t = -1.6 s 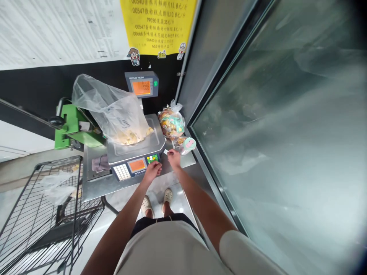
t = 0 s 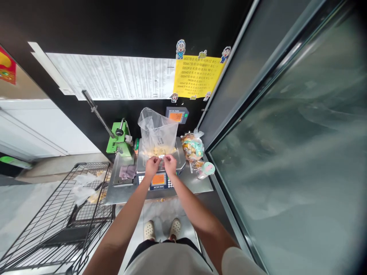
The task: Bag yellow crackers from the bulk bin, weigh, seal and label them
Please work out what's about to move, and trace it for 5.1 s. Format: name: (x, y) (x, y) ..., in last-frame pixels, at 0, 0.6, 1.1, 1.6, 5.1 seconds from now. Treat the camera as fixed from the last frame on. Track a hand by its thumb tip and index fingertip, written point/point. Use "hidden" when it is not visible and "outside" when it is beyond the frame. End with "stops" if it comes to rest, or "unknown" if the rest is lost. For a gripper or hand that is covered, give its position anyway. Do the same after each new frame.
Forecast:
clear plastic bag of yellow crackers: (158, 137) (158, 137) (158, 137) (157, 143) (111, 148)
left hand: (160, 158)/(159, 162) (158, 153)/(156, 160) (144, 147)/(142, 144) (160, 137)/(158, 129) (110, 138)/(108, 137)
right hand: (164, 157)/(163, 158) (162, 153)/(163, 160) (175, 146)/(177, 141) (160, 133)/(159, 132) (120, 151)/(119, 150)

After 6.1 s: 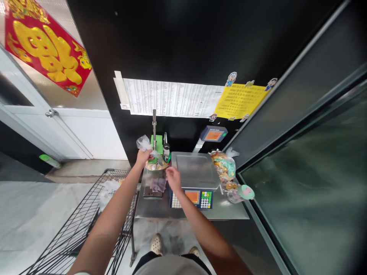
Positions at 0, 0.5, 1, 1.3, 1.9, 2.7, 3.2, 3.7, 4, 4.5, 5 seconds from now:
clear plastic bag of yellow crackers: (153, 157) (153, 158) (154, 158) (153, 159) (151, 156) (151, 156) (153, 156) (157, 159) (168, 159) (175, 167) (197, 214)
bag sealer's metal lever with black knob: (166, 142) (166, 141) (166, 142) (165, 143) (165, 165) (163, 179) (164, 170) (165, 140) stops
left hand: (152, 150)/(151, 149) (154, 152)/(153, 150) (153, 151)/(153, 150) (153, 151)/(153, 150) (152, 151)/(152, 150) (152, 152)/(152, 151) (153, 152)/(153, 151) (155, 155)/(156, 154) (167, 156)/(167, 156) (174, 168)/(171, 168) (184, 189)/(184, 186)
right hand: (166, 168)/(165, 168) (166, 142)/(165, 151) unknown

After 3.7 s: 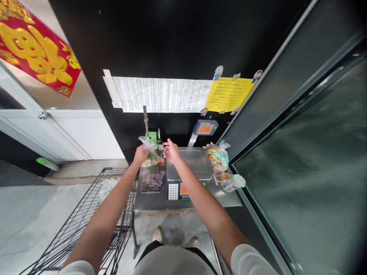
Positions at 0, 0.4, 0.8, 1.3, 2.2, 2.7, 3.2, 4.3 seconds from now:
clear plastic bag of yellow crackers: (150, 154) (160, 153) (166, 160) (183, 199) (137, 249) (75, 220) hidden outside
small white price label: hidden hidden hidden (173, 206) (137, 265) hidden hidden hidden
left hand: (149, 151)/(150, 150) (160, 151)/(160, 151) (166, 161)/(164, 162) (175, 179)/(175, 177) (120, 239)/(118, 232) (79, 253)/(83, 250) (87, 240)/(91, 239) (206, 261)/(193, 217)
right hand: (168, 139)/(164, 144) (172, 160)/(171, 158) (164, 168)/(163, 162) (180, 181)/(177, 180) (142, 226)/(141, 224) (92, 222)/(95, 223) unknown

